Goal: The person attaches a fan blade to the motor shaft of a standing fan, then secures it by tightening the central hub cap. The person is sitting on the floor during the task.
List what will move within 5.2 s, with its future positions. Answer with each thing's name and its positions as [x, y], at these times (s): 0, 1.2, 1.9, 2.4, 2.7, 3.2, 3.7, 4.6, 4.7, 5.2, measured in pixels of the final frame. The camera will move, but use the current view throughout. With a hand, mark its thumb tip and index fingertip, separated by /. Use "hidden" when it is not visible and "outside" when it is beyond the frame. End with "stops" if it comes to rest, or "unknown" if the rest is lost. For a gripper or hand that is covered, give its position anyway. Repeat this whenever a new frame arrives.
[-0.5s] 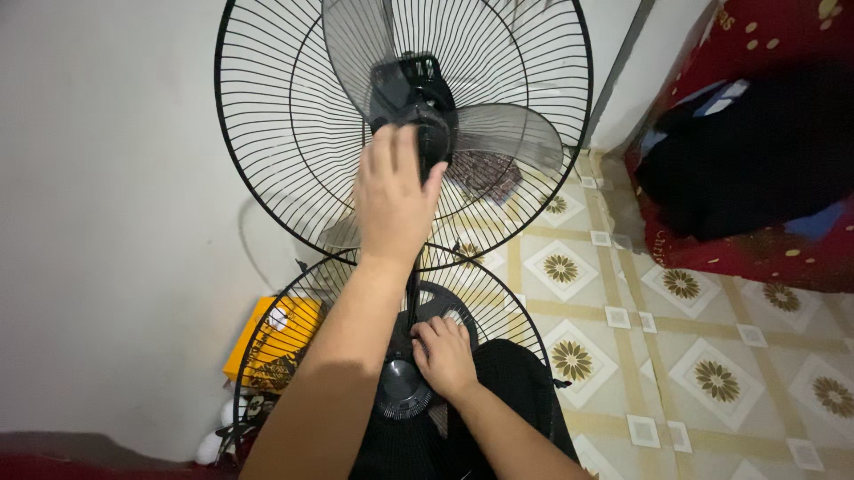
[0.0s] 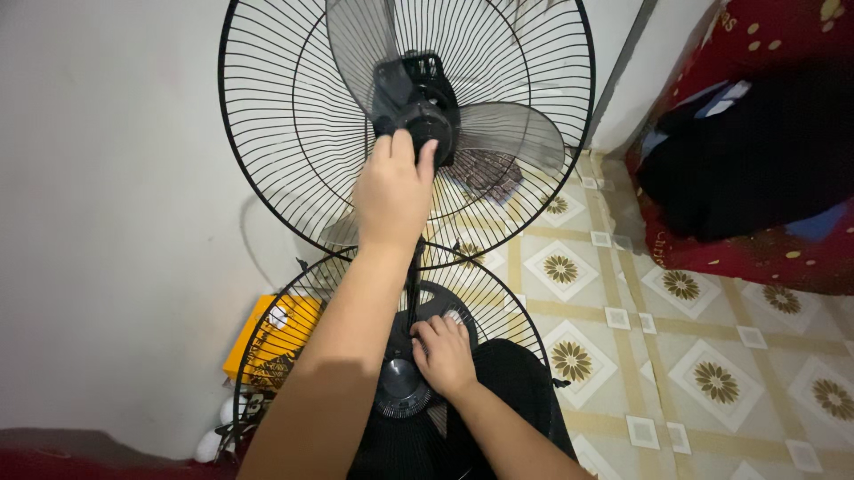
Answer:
left hand: [435, 144]/[409, 153] [441, 165]/[431, 132] [442, 166]/[438, 127] [440, 167]/[416, 128] [442, 165]/[436, 129] [440, 169]/[443, 127] [433, 165]/[419, 123] [415, 250]/[404, 227] [413, 302]/[400, 276] [430, 350]/[401, 319]
right hand: [415, 342]/[414, 333] [416, 342]/[415, 332] [417, 341]/[416, 330] [416, 342]/[416, 331] [417, 341]/[417, 330] [417, 340]/[416, 330] [414, 338]/[413, 328] [419, 339]/[420, 330] [424, 328]/[427, 319] [434, 186]/[466, 165]

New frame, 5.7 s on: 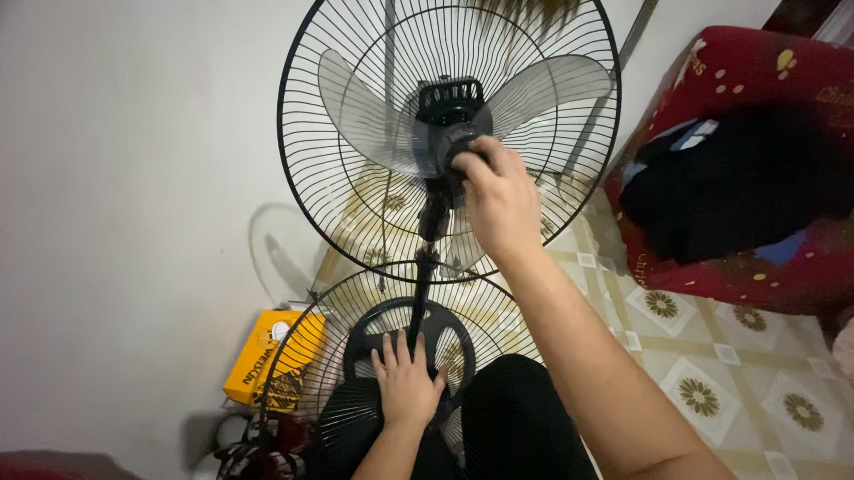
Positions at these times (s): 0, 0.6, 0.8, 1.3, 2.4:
right hand: [466, 185]/[459, 161] [460, 176]/[479, 147] [464, 185]/[471, 146] [462, 183]/[471, 151] [457, 174]/[486, 142]

